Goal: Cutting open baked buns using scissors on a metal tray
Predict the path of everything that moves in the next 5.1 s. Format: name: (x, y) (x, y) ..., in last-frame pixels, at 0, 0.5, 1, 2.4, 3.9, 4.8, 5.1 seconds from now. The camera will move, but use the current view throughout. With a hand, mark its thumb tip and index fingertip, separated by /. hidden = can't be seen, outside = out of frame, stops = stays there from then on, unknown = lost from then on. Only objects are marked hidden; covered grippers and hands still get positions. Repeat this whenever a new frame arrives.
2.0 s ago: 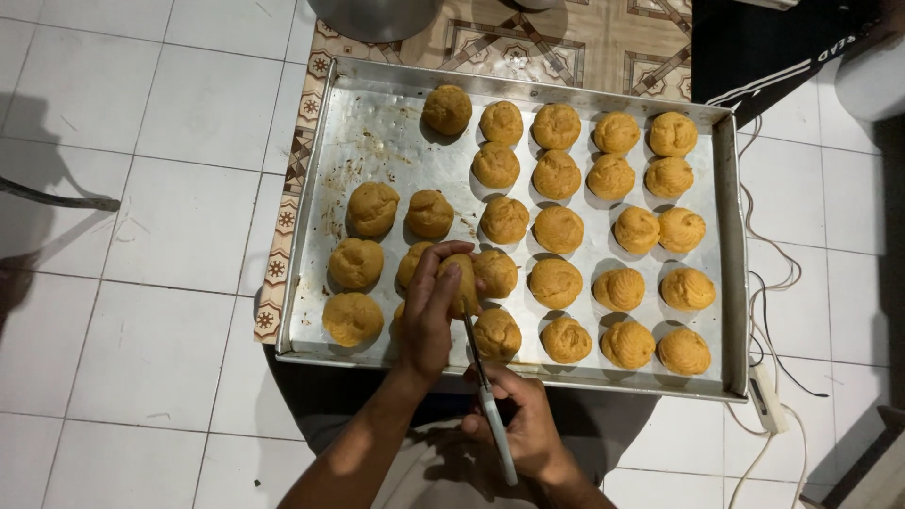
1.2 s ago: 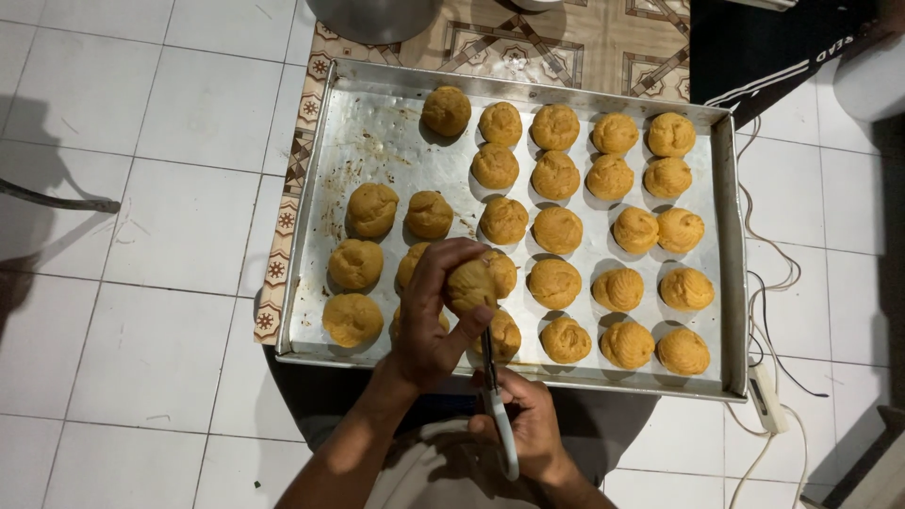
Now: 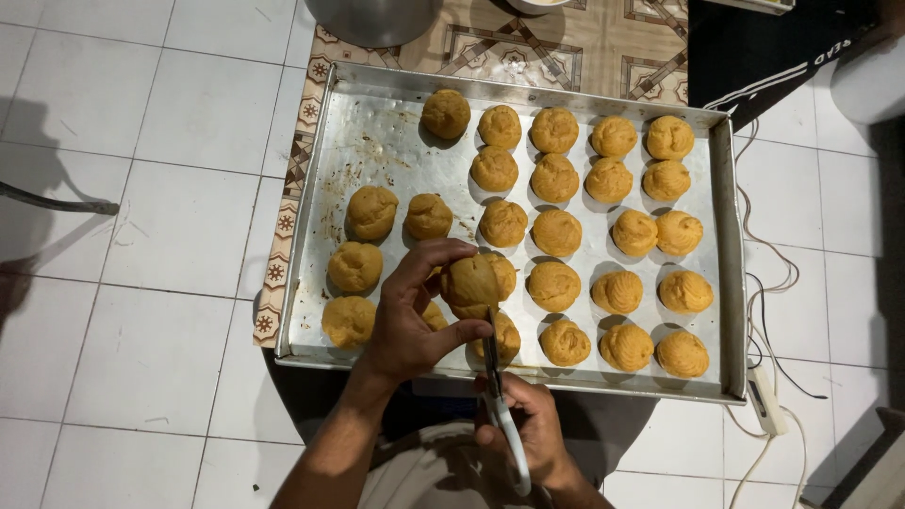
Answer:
scissors with grey-white handles: (498, 400) (498, 399) (515, 409) (511, 383) (484, 402) stops
golden baked bun: (470, 286) (469, 285) (424, 199) (437, 166) (428, 166) stops
golden baked bun: (445, 115) (445, 115) (445, 115) (445, 115) (435, 262) (446, 271) (449, 272)
left hand: (492, 329)/(471, 253) (490, 327)/(471, 251) (443, 218)/(427, 172) (443, 162)/(434, 132) (440, 234)/(457, 227) (449, 237)/(457, 239) (452, 238)/(462, 240)
right hand: (478, 428)/(478, 404) (477, 421)/(479, 396) (501, 442)/(495, 416) (488, 411)/(490, 383) (476, 448)/(458, 386) (475, 443)/(462, 389) (476, 437)/(462, 398)

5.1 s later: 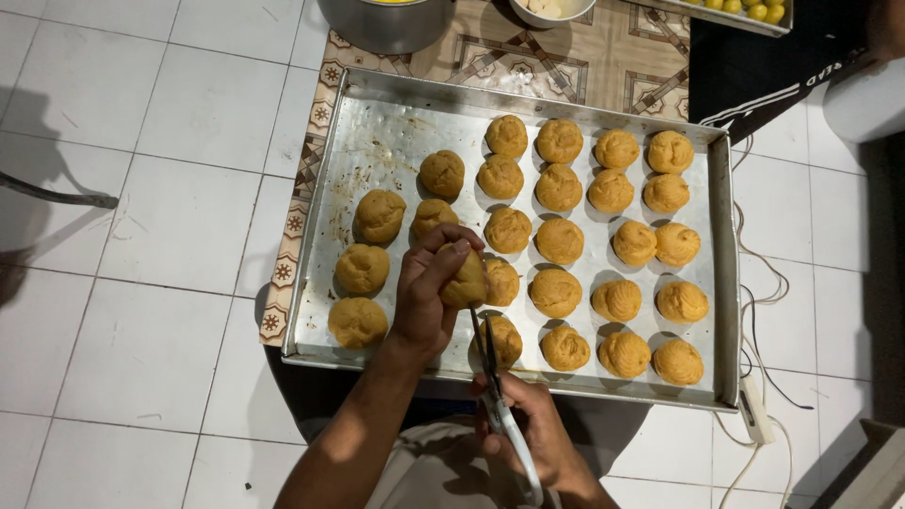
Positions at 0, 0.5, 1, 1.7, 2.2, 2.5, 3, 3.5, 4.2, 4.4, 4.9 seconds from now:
scissors with grey-white handles: (496, 404) (496, 404) (497, 403) (498, 397) (502, 391) (502, 386) stops
golden baked bun: (462, 279) (460, 274) (463, 279) (469, 286) (479, 292) (482, 295) (483, 297) (479, 296) (484, 298) (483, 298) (478, 288)
left hand: (465, 246)/(474, 247) (461, 240)/(471, 243) (465, 249)/(473, 246) (470, 258)/(480, 255) (482, 267)/(492, 266) (477, 260)/(496, 271) (476, 263)/(495, 274) (475, 259)/(493, 273) (482, 265)/(501, 276) (472, 261)/(501, 273) (461, 250)/(489, 257)
right hand: (486, 437)/(470, 400) (489, 446)/(470, 397) (487, 440)/(472, 406) (486, 429)/(474, 394) (482, 418)/(479, 392) (485, 413)/(479, 384) (477, 407)/(493, 401) (474, 404)/(479, 374) (479, 404)/(483, 387) (476, 403)/(480, 387) (475, 401)/(480, 359)

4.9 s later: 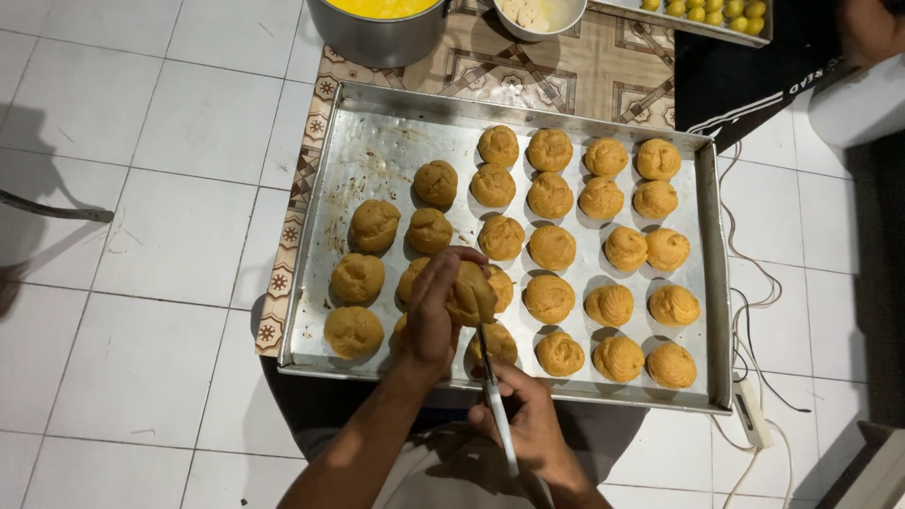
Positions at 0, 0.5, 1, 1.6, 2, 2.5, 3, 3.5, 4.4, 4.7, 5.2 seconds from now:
left hand: (454, 258)/(481, 264) (452, 261)/(475, 266) (477, 282)/(500, 280) (477, 274)/(489, 268) (461, 261)/(479, 238) (479, 292)/(495, 253) (471, 291)/(492, 257) (443, 248)/(475, 254) (458, 268)/(492, 280) (453, 261)/(485, 270) (462, 268)/(492, 277)
right hand: (470, 407)/(475, 366) (473, 422)/(471, 389) (480, 411)/(488, 407) (476, 403)/(482, 365) (473, 417)/(474, 390) (473, 406)/(473, 367) (469, 409)/(480, 362) (466, 424)/(466, 381) (471, 423)/(472, 380) (472, 421)/(472, 383) (472, 415)/(474, 389)

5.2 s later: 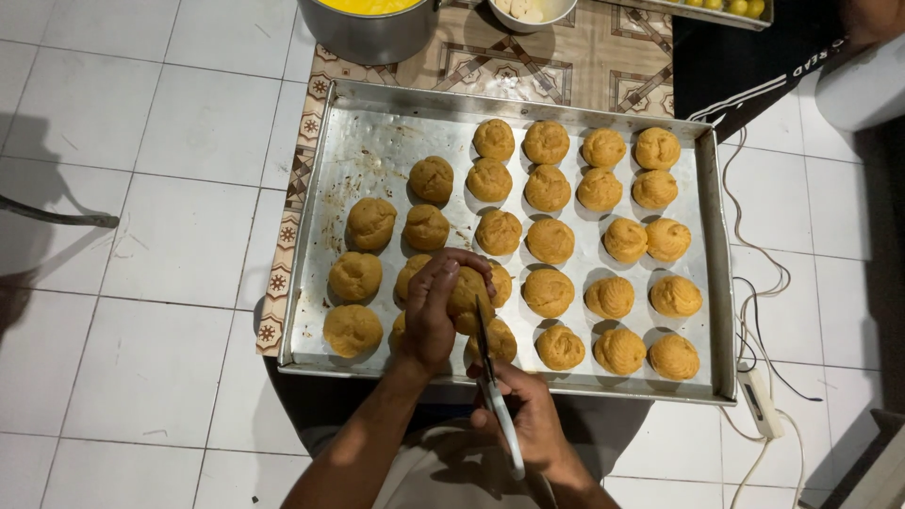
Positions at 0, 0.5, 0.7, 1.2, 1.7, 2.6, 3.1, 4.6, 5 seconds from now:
scissors with grey-white handles: (491, 385) (487, 384) (485, 389) (481, 413) (482, 408) (491, 427) (511, 408) (506, 371) (503, 365)
golden baked bun: (470, 298) (466, 298) (458, 297) (448, 324) (455, 329) (427, 287) (423, 188) (425, 136) (420, 129)
left hand: (455, 264)/(486, 272) (452, 264)/(477, 263) (441, 260)/(473, 263) (439, 296)/(454, 288) (434, 298)/(457, 292) (398, 242)/(429, 233) (443, 193)/(418, 153) (401, 152)/(441, 116) (414, 151)/(417, 118)
right hand: (469, 411)/(472, 385) (470, 414)/(466, 373) (467, 424)/(468, 376) (464, 457)/(466, 394) (466, 452)/(464, 395) (476, 468)/(468, 417) (497, 440)/(485, 401) (485, 404)/(490, 369) (477, 390)/(482, 362)

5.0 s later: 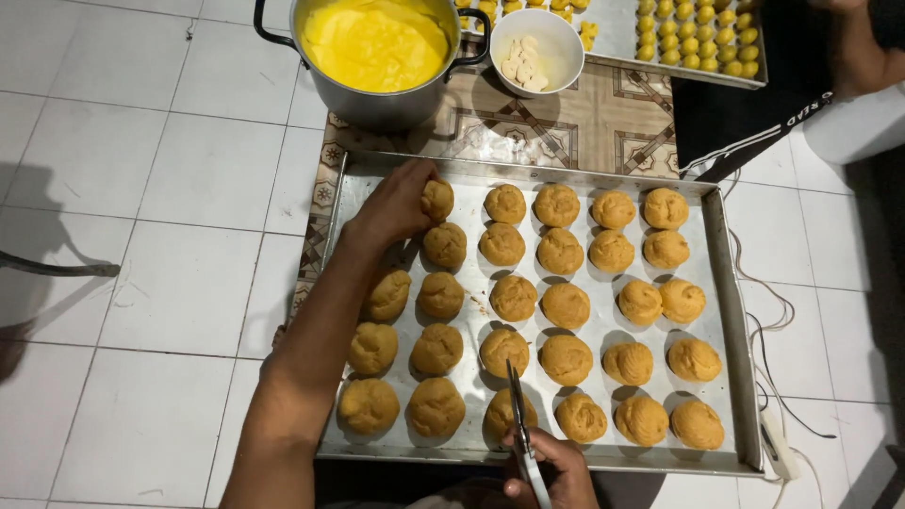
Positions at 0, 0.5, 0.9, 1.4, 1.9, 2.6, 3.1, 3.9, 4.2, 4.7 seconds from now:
scissors with grey-white handles: (526, 448) (527, 448) (526, 452) (634, 457) (655, 492) outside outside outside outside outside
golden baked bun: (433, 199) (437, 199) (443, 196) (452, 213) stops
golden baked bun: (511, 414) (511, 414) (511, 414) (511, 414) (507, 424) (498, 395) (482, 394) (479, 395) (482, 396) (492, 406)
left hand: (427, 220)/(430, 190) (421, 221)/(438, 187) (432, 212)/(441, 165) (523, 437)/(517, 404) (529, 448)/(508, 401) (502, 399)/(512, 364) (480, 372)/(497, 365) (481, 379)/(491, 364) (481, 379)/(493, 366) (495, 391)/(506, 377)
right hand: (501, 479)/(503, 443) (506, 484)/(504, 445) (511, 486)/(507, 446) (595, 488)/(602, 442) outside/(619, 477) outside outside outside outside outside

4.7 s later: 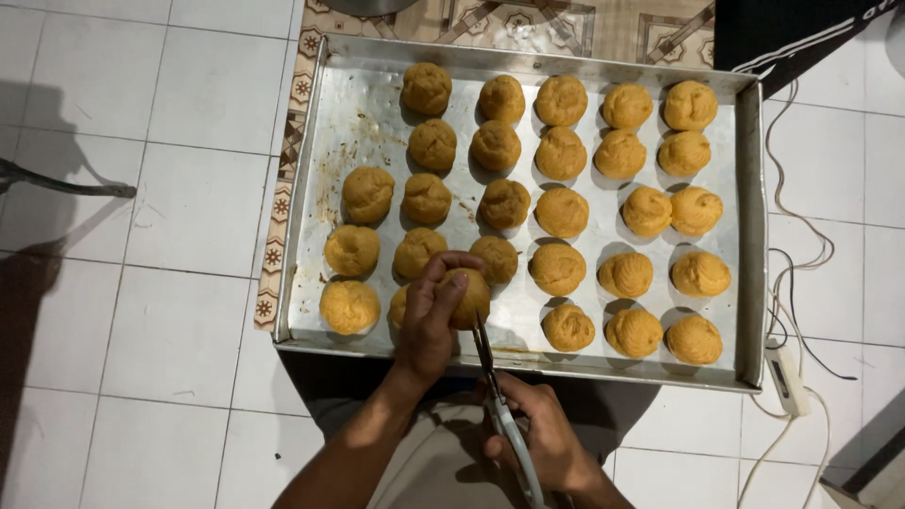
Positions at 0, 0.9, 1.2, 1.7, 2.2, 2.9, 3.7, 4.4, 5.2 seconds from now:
scissors with grey-white handles: (496, 400) (501, 387) (497, 384) (496, 388) (503, 386) stops
golden baked bun: (464, 298) (475, 303) (471, 300) (465, 283) (480, 301) (481, 296) (472, 288) (475, 295) (489, 300)
left hand: (462, 278)/(478, 267) (473, 282)/(486, 274) (467, 280)/(478, 269) (453, 270)/(469, 250) (479, 306)/(496, 263) (473, 293)/(479, 254) (460, 277)/(472, 257) (469, 288)/(479, 259) (488, 309)/(493, 270)
right hand: (489, 441)/(479, 402) (484, 419)/(487, 389) (479, 410)/(480, 375) (479, 422)/(483, 375) (495, 421)/(486, 385) (481, 411)/(489, 386) (485, 420)/(485, 383) (489, 422)/(485, 386) (498, 417)/(489, 385)

